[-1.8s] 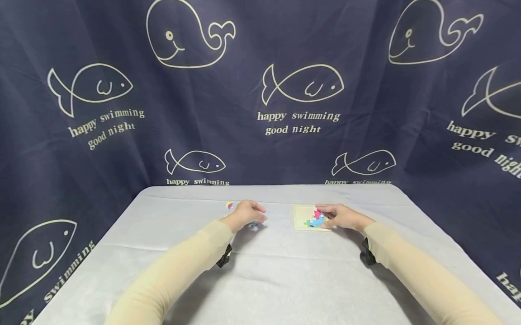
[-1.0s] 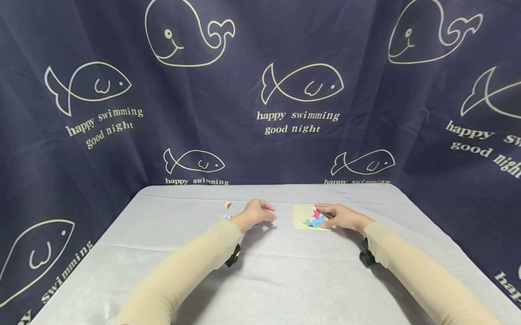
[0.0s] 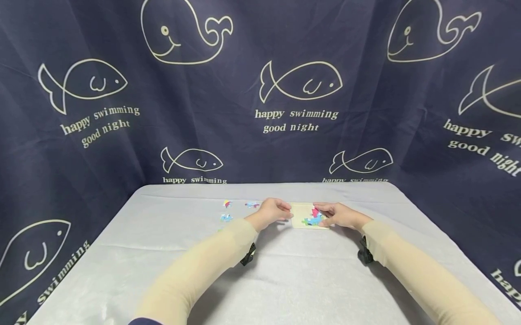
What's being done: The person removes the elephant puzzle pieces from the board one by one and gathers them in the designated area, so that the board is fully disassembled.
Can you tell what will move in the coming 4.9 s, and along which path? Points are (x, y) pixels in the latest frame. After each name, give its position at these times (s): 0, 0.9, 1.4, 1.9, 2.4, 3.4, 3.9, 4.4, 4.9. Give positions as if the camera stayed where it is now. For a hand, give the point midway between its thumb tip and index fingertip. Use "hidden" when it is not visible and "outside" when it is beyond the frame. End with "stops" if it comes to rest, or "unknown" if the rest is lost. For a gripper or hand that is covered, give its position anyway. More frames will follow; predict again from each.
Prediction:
blue and green puzzle piece: (311, 221) (311, 221) (311, 221) (312, 221) (313, 220) (309, 215) (302, 215) (284, 218) (265, 224)
left hand: (297, 214) (309, 221) (312, 224) (312, 224) (313, 224) (308, 215) (301, 214) (284, 215) (264, 221)

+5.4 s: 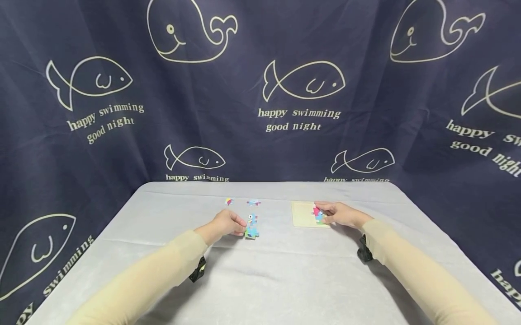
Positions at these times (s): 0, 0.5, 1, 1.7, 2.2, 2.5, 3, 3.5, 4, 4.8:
left hand: (250, 230) (248, 235) (247, 236) (252, 229) (259, 223) (268, 220) (279, 216) (288, 215) (299, 214) (309, 212)

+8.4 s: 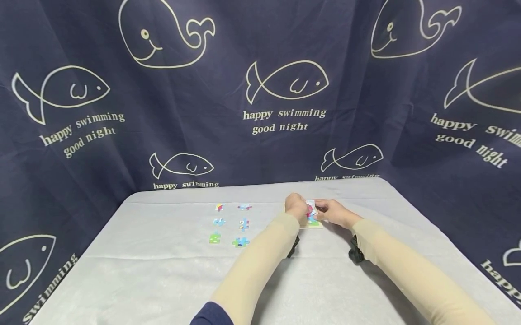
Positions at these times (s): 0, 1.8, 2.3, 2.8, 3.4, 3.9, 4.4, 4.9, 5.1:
pink and white corner puzzle piece: (310, 207) hidden hidden (307, 205) (294, 201) (285, 201) (272, 199) (267, 201) (270, 203)

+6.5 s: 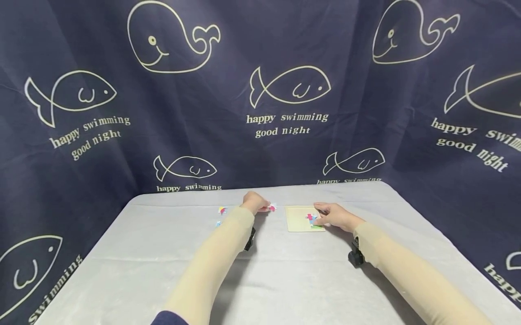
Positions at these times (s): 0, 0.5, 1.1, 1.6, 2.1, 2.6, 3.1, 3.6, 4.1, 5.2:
pink and blue puzzle piece: (311, 217) (311, 217) (311, 217) (311, 217) (311, 217) (313, 216) (311, 212) (304, 206) (297, 202) (275, 212)
left hand: (272, 204) (288, 204) (310, 213) (317, 218) (314, 219) (315, 218) (313, 214) (306, 207) (298, 203) (277, 213)

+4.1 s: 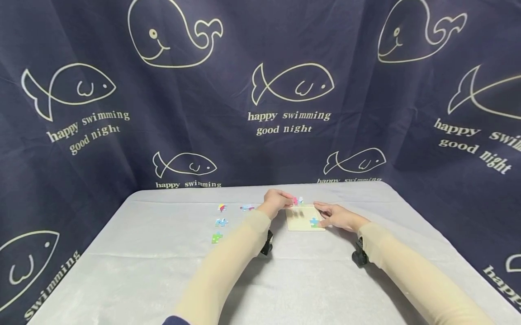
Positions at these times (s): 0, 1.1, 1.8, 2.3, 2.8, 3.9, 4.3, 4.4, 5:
pink and blue puzzle piece: (297, 200) (275, 211) (272, 220) stops
left hand: (299, 201) (277, 211) (269, 218) (265, 215) (281, 213) (307, 218) (315, 222) (315, 223) (319, 226)

